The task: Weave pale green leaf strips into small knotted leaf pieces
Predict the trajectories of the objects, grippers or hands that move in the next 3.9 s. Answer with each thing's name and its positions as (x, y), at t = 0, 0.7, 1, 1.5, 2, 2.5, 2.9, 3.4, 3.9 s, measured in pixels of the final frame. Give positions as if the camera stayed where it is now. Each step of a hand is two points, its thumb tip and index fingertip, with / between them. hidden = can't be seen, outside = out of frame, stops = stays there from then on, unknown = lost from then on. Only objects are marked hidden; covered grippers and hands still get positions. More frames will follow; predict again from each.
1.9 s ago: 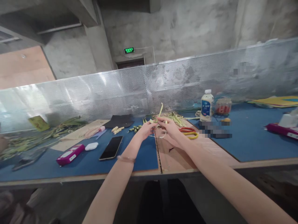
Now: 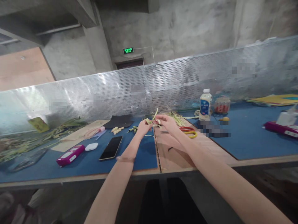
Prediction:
left hand: (154, 125)/(153, 123) (159, 128)/(160, 127) (161, 126)/(160, 126) (162, 127)/(161, 127) (155, 124)/(154, 125) (149, 122)/(149, 123) (151, 123)/(151, 125) (153, 125)/(152, 127) (154, 128)/(154, 129)
right hand: (158, 121)/(156, 118) (161, 119)/(156, 117) (161, 119)/(156, 118) (160, 120)/(158, 114) (163, 118)/(164, 119) (157, 121)/(154, 124) (156, 125)/(152, 124) (154, 124)/(157, 128) (153, 126)/(159, 130)

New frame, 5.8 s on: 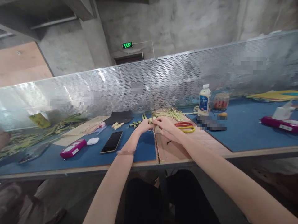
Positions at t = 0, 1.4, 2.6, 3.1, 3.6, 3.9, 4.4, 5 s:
pale green partly woven leaf strip: (152, 120) (151, 120) (152, 120) (153, 121) (156, 120) (157, 121) (156, 118) (157, 116)
left hand: (156, 126)/(154, 127) (157, 125)/(156, 126) (158, 125)/(157, 125) (159, 124)/(158, 126) (158, 126)/(159, 122) (159, 129)/(160, 122) (156, 122)/(157, 117) (157, 120)/(158, 115)

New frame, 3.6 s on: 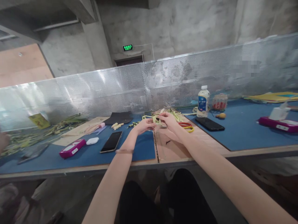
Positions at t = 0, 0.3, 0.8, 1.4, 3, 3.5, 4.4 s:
left hand: (157, 125)/(158, 122) (158, 128)/(159, 122) (155, 122)/(156, 117) (155, 120)/(157, 115) unknown

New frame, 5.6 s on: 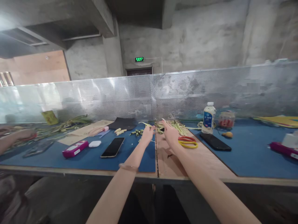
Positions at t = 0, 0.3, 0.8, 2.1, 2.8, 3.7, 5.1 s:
left hand: (154, 126)/(154, 128) (154, 125)/(154, 128) (158, 126)/(158, 130) (160, 127)/(162, 129) (155, 124)/(155, 125) (155, 128)/(156, 128) (155, 126)/(154, 126)
right hand: (166, 127)/(162, 121) (167, 124)/(165, 119) (167, 125)/(164, 119) (167, 125)/(163, 119) (164, 124)/(167, 116) (159, 128)/(157, 129) (154, 131)/(155, 132)

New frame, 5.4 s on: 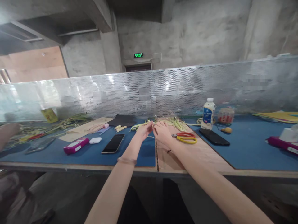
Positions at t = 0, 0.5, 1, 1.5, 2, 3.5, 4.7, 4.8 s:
pale green partly woven leaf strip: (150, 123) (151, 124) (155, 126) (157, 128) (156, 127) (152, 123) (149, 123) (149, 124)
left hand: (152, 121)/(152, 123) (153, 123)/(153, 124) (155, 124)/(157, 125) (159, 128)/(159, 128) (157, 127)/(158, 127) (155, 125)/(156, 122) (157, 126)/(158, 123) (156, 125)/(158, 122)
right hand: (153, 128)/(154, 130) (152, 132)/(152, 131) (161, 121)/(160, 126) (158, 123)/(158, 125) (158, 122)/(159, 127) (157, 125)/(156, 122) (151, 131)/(148, 129) (153, 129)/(149, 125)

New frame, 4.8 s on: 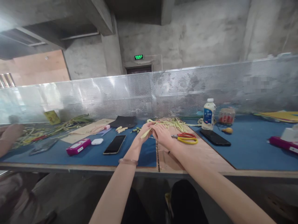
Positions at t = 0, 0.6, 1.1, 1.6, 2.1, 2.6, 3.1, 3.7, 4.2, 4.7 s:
pale green partly woven leaf strip: (150, 125) (157, 127) (159, 131) (160, 130) (160, 129) (160, 130) (158, 128) (152, 125) stops
left hand: (157, 126)/(159, 123) (157, 128)/(161, 129) (158, 130)/(162, 133) (159, 130)/(163, 133) (160, 131)/(162, 132) (161, 131)/(162, 133) (157, 126)/(160, 128) (155, 125)/(156, 123) stops
right hand: (154, 129)/(150, 126) (161, 123)/(161, 130) (159, 127)/(161, 132) (162, 125)/(161, 126) stops

